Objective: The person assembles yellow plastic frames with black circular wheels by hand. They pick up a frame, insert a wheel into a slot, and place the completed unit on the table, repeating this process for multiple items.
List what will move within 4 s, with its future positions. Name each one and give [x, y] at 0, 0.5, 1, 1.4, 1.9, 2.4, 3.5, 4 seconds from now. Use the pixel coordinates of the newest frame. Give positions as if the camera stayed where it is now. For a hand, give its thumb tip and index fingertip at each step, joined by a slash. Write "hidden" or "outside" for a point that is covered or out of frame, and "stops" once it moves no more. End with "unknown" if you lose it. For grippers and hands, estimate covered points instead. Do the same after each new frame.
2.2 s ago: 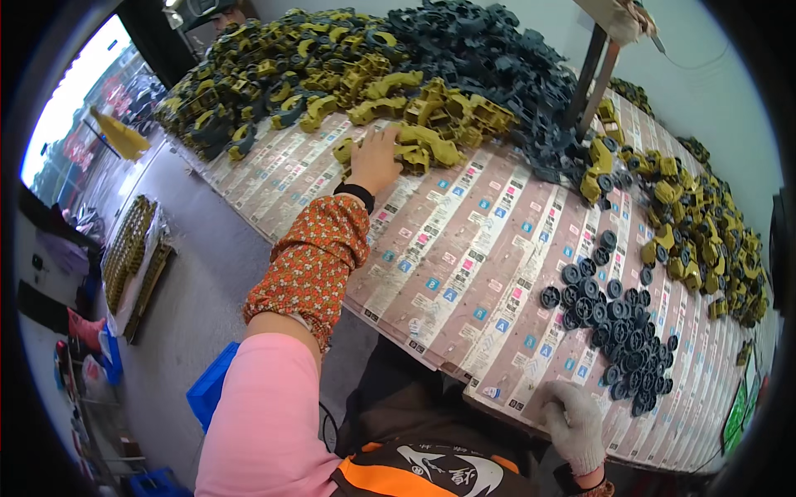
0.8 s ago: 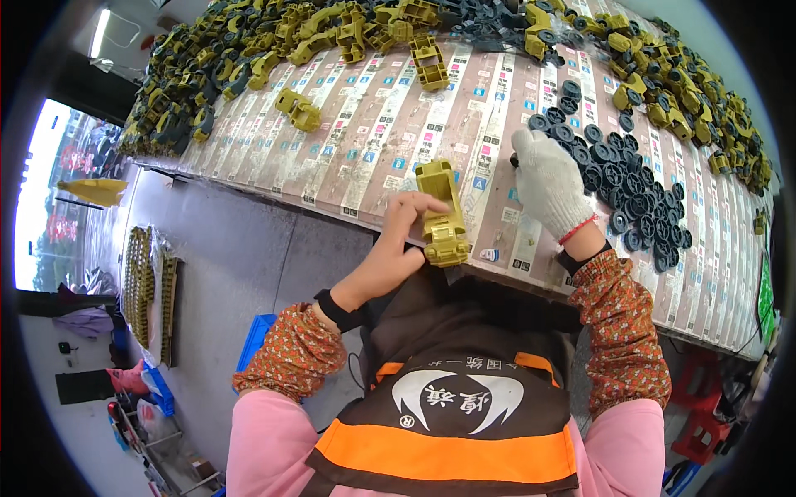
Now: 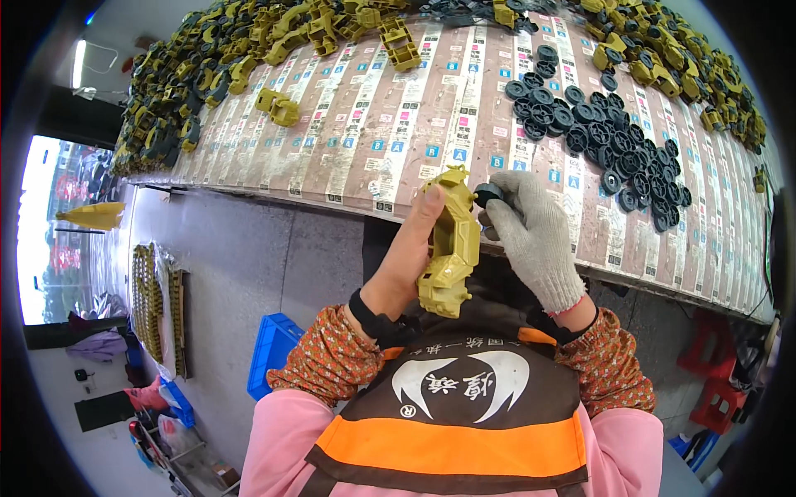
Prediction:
yellow plastic toy car frame: [450, 244] [461, 250] [472, 256] [478, 246] [443, 219] [440, 218] [470, 223] [489, 270]
black plastic wheel: [489, 195] [490, 210] [498, 207] [504, 205] [442, 172] [442, 166] hidden hidden
black plastic wheel: hidden hidden hidden hidden [560, 169] [492, 249] hidden hidden
left hand: [433, 187]/[458, 190] [476, 222]/[446, 184] [495, 253]/[459, 198] [492, 213]/[476, 178] [437, 188]/[442, 177] [452, 197]/[428, 179] [492, 231]/[453, 182] [490, 247]/[493, 201]
right hand: [494, 203]/[494, 188] [497, 225]/[499, 197] [501, 256]/[500, 224] [567, 164]/[568, 161] [555, 177]/[559, 167] [495, 261]/[493, 235] [504, 290]/[495, 252] [535, 259]/[534, 221]

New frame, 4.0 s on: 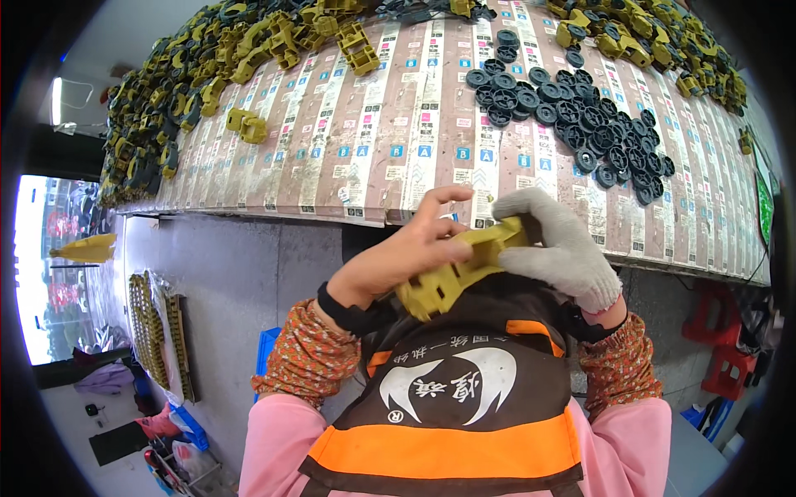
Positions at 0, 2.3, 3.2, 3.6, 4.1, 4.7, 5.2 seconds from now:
yellow plastic toy car frame: [463, 265] [488, 268] [448, 239] [439, 230] [435, 227] [465, 197] [665, 17]
black plastic wheel: hidden [478, 232] hidden hidden [389, 196] [425, 172] hidden
black plastic wheel: hidden hidden [459, 181] [441, 169] [434, 174] hidden hidden
black plastic wheel: hidden [602, 174] [578, 198] [488, 249] [482, 250] hidden hidden
left hand: [461, 241]/[462, 195] [507, 277]/[492, 205] [445, 197]/[439, 174] [434, 190]/[417, 163] [441, 207]/[380, 157] [472, 200]/[412, 145] [337, 160]/[332, 146]
right hand: [509, 249]/[504, 209] [527, 256]/[520, 225] [579, 198]/[585, 177] [500, 256]/[482, 232] [497, 268]/[482, 236] [472, 267]/[487, 213] [671, 6]/[658, 2]

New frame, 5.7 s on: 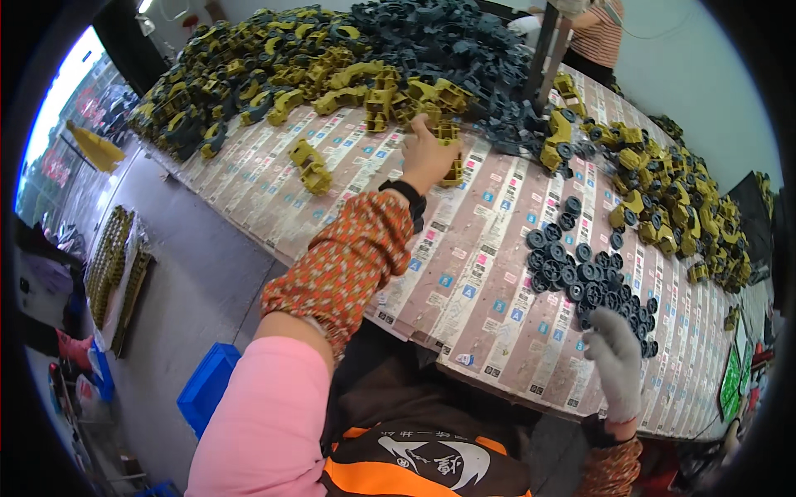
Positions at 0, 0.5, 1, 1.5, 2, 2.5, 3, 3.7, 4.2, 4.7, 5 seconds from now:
yellow plastic toy car frame: [449, 152] [451, 191] [423, 301] [443, 362] [454, 387] [466, 388] [461, 358] [441, 344] [443, 353] [435, 362] [435, 361]
black plastic wheel: hidden hidden hidden [506, 353] [491, 362] [489, 348] [486, 334] [464, 317] [467, 314] [452, 317] [450, 316]
black plastic wheel: hidden hidden hidden hidden hidden hidden hidden [560, 248] [548, 332] [471, 386] [458, 394]
left hand: [460, 146]/[423, 118] [437, 183]/[442, 166] [417, 278]/[437, 276] [444, 329]/[461, 333] [470, 378]/[461, 335] [475, 399]/[471, 349] [475, 356]/[469, 314] [453, 330]/[449, 312] [445, 324]/[457, 323] [433, 329]/[446, 325] [437, 332]/[439, 319]
right hand: [596, 338]/[598, 315] [587, 331]/[588, 315] [554, 249]/[565, 241] [511, 363]/[507, 336] [497, 372]/[495, 342] [492, 392]/[501, 359] [538, 279]/[533, 268] [571, 251]/[565, 241] [567, 329]/[545, 306] [475, 400]/[471, 365] [463, 409]/[462, 373]

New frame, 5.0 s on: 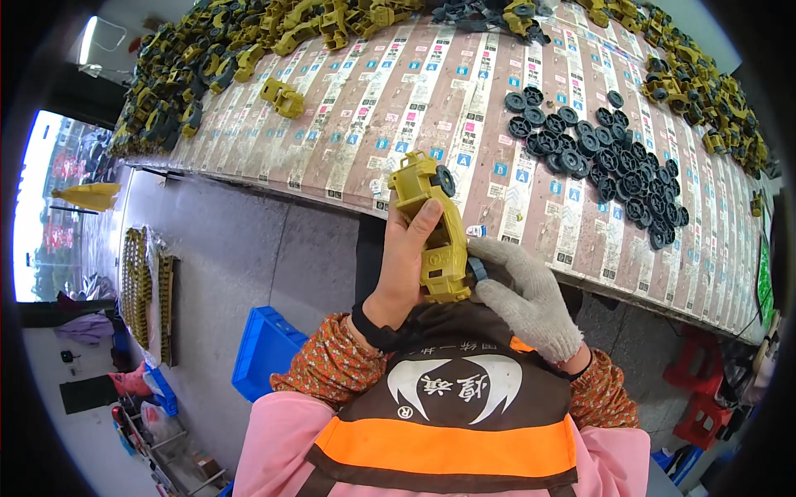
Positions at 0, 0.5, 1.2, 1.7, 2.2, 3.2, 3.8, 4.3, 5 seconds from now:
yellow plastic toy car frame: [434, 229] [449, 224] [497, 232] [464, 287] [447, 215] [448, 229] [445, 241] [465, 254] [478, 255]
black plastic wheel: [475, 271] hidden hidden hidden hidden hidden hidden [444, 211] [466, 208]
black plastic wheel: hidden hidden hidden hidden hidden hidden [520, 140] [496, 207] [510, 220]
left hand: [431, 199]/[435, 191] [470, 235]/[430, 179] [510, 258]/[491, 193] [485, 267]/[497, 223] [439, 190]/[449, 174] [453, 206]/[455, 192] [452, 216]/[454, 198] [481, 247]/[448, 191] [495, 248]/[470, 198]
right hand: [484, 287]/[475, 246] [483, 302]/[482, 238] [486, 297]/[471, 254] [518, 278]/[514, 231] [570, 163]/[571, 153] [597, 99]/[595, 93] [530, 153]/[519, 129] [504, 218]/[497, 191] [563, 182]/[557, 160]

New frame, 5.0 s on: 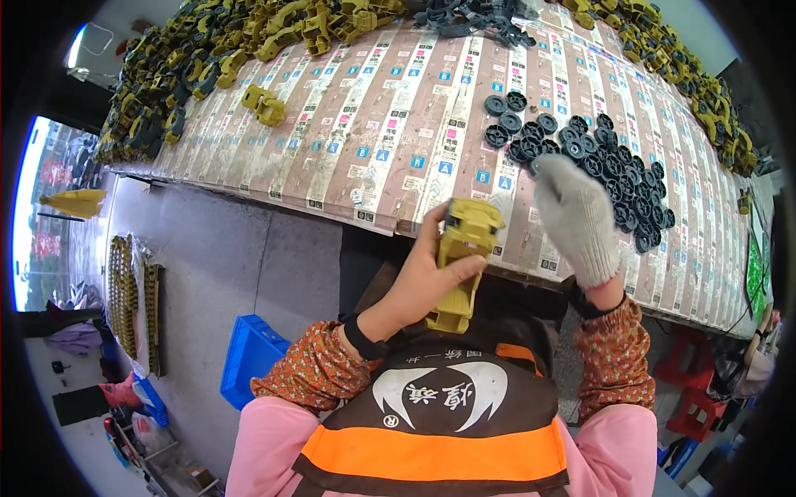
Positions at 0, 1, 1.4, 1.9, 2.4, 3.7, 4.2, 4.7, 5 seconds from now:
yellow plastic toy car frame: [461, 265] [427, 231] [446, 219] [486, 139] [627, 30] hidden hidden hidden hidden
yellow plastic toy car frame: [262, 104] [262, 104] [262, 104] [262, 104] [262, 104] [393, 217] [425, 258] [426, 287] [433, 286]
black plastic wheel: [449, 217] [389, 186] [404, 195] [458, 101] hidden hidden hidden hidden hidden
black plastic wheel: [494, 229] [433, 173] hidden hidden hidden hidden hidden hidden hidden
black plastic wheel: hidden hidden hidden hidden hidden [533, 147] [475, 203] [464, 225] [463, 232]
left hand: [479, 258]/[453, 207] [433, 210]/[421, 190] [465, 228]/[404, 174] [453, 176]/[433, 142] [310, 124]/[293, 111] [357, 167]/[401, 162] [405, 213]/[435, 200] [451, 260]/[431, 211] [458, 264]/[431, 213]
right hand: [548, 190]/[542, 168] [477, 283]/[471, 241] [470, 305]/[471, 229] [492, 193]/[489, 172] [638, 26]/[635, 30] [538, 154]/[533, 130] [483, 215]/[475, 198] [466, 239]/[466, 215] [467, 246]/[467, 218]

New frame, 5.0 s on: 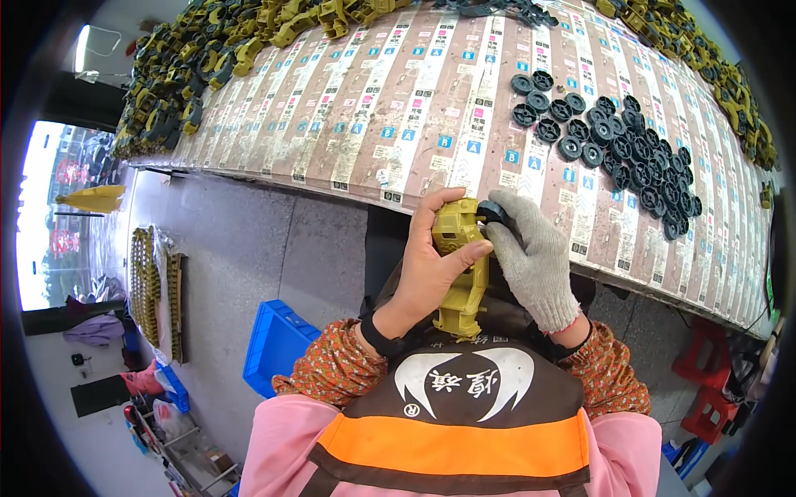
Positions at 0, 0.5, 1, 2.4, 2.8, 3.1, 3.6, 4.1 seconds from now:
yellow plastic toy car frame: [461, 268] [463, 270] [474, 290] [446, 235] [446, 231] [454, 227] [486, 271] [509, 189]
black plastic wheel: [491, 212] [493, 222] hidden [461, 176] [451, 165] [466, 170] hidden hidden
black plastic wheel: [570, 148] [570, 148] [570, 148] [487, 263] [485, 261] hidden hidden hidden
left hand: [486, 246]/[458, 193] [480, 251]/[450, 195] [496, 277]/[492, 235] [450, 201]/[415, 158] [452, 201]/[405, 156] [453, 214]/[402, 180] [509, 245]/[491, 160] [437, 190]/[463, 156]
right hand: [495, 227]/[496, 198] [502, 241]/[502, 207] [506, 262]/[494, 233] [500, 270]/[484, 238] [494, 279]/[481, 245] [499, 299]/[479, 250] [548, 231]/[546, 180] [540, 227]/[547, 202]

